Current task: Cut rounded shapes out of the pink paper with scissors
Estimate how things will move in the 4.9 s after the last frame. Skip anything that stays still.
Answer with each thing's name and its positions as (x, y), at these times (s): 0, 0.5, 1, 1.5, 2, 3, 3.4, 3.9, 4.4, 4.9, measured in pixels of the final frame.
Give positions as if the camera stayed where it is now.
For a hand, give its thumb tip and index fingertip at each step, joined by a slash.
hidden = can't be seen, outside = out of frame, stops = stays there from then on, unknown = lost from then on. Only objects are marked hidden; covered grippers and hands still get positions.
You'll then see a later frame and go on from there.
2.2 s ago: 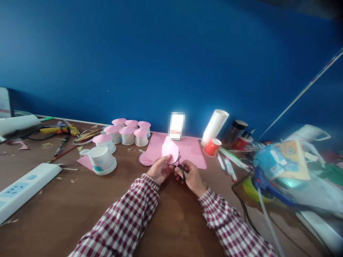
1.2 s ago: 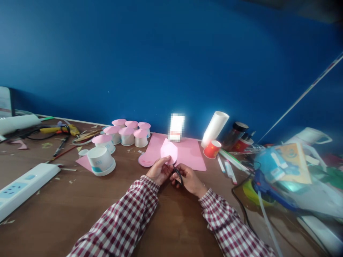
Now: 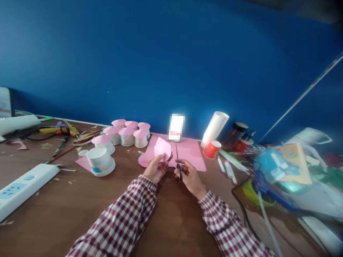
small pink paper piece: (162, 148) (169, 152) stops
left hand: (167, 154)/(166, 154) (171, 156)/(169, 156) (170, 156)/(170, 156) (171, 156)/(170, 157) (171, 155)/(167, 158) (173, 156)/(170, 159) stops

